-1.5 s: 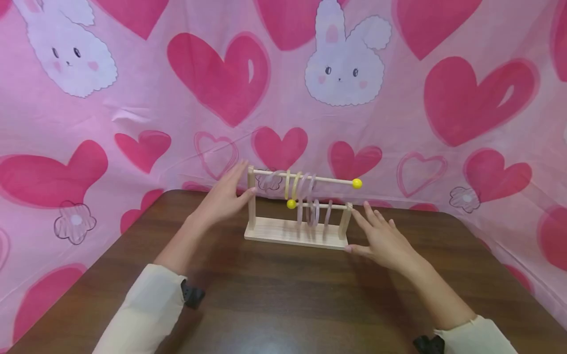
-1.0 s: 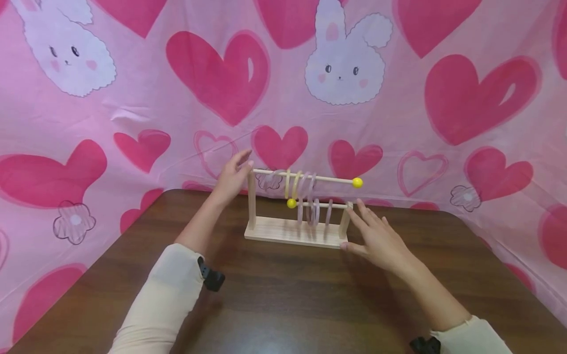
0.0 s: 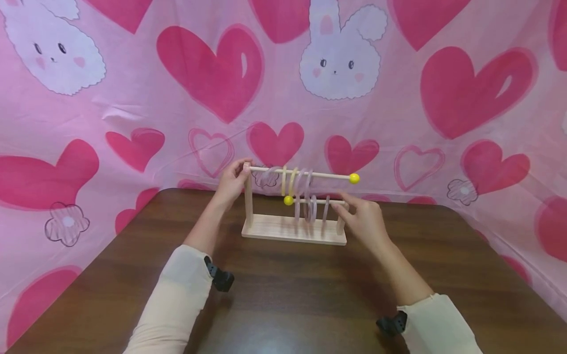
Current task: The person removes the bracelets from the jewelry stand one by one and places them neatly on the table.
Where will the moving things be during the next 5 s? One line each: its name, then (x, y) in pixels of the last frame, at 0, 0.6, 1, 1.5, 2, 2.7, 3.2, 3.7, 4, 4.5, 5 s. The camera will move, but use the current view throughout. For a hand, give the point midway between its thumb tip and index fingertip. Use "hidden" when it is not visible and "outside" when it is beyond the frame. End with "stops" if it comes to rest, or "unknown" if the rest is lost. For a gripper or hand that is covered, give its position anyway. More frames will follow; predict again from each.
translucent lilac bangle: (307, 183) (307, 183) (307, 183) (307, 183) (310, 181) (315, 177) (320, 176) (326, 175) (329, 175) (336, 176) (343, 176)
right hand: (336, 199) (314, 188) (304, 188) (304, 186) (308, 186) (313, 181) (319, 180) (324, 182) (327, 182) (334, 181) (342, 182)

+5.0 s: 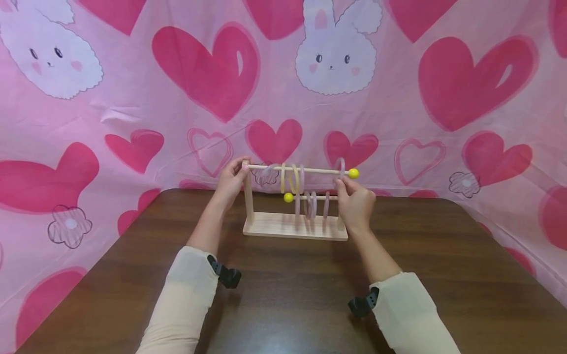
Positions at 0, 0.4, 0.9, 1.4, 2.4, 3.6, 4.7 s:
translucent lilac bangle: (341, 172) (346, 172) (354, 172) (363, 171) (347, 165) (304, 188) (281, 217)
right hand: (340, 178) (345, 178) (352, 178) (363, 177) (355, 173) (317, 193) (292, 218)

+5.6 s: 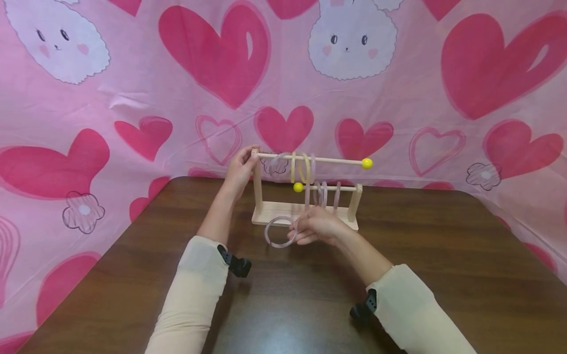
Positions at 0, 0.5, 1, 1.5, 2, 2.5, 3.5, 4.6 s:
translucent lilac bangle: (281, 232) (284, 244) (285, 251) (282, 249) stops
right hand: (293, 230) (295, 239) (296, 245) (292, 243) (290, 240) (289, 239) (293, 230) (299, 189)

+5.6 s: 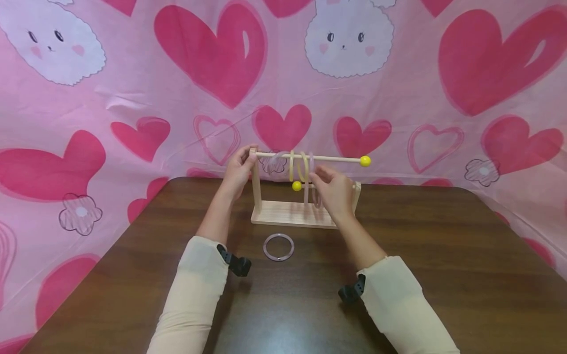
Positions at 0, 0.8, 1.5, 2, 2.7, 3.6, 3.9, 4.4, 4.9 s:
translucent pink bangle: (312, 165) (311, 165) (315, 165) (320, 163) (323, 161) (325, 161) (327, 161) (331, 160) (334, 160)
right hand: (314, 169) (311, 170) (315, 169) (320, 167) (324, 166) (327, 168) (330, 168) (335, 168) (338, 167)

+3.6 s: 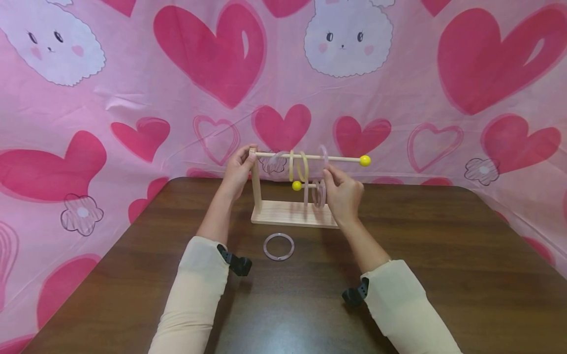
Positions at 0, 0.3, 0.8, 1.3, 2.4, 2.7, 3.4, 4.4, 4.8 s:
translucent pink bangle: (324, 160) (327, 160) (330, 159) (334, 159) (344, 160) (350, 159) (362, 157) (386, 155) (387, 155)
right hand: (327, 167) (329, 168) (334, 168) (338, 167) (348, 168) (354, 167) (368, 165) (393, 163) (395, 162)

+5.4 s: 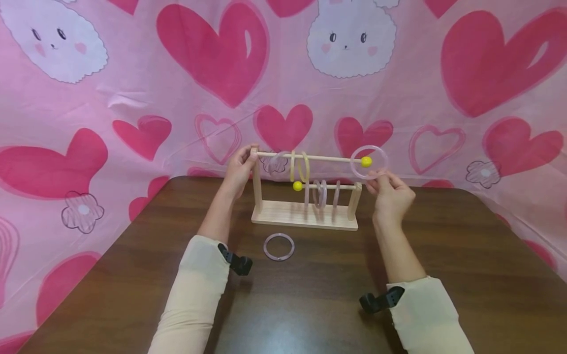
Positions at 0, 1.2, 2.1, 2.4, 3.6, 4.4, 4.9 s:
translucent pink bangle: (369, 162) (330, 187) (319, 213) (318, 220) (313, 249) stops
right hand: (379, 171) (342, 190) (332, 210) (331, 218) (325, 245) stops

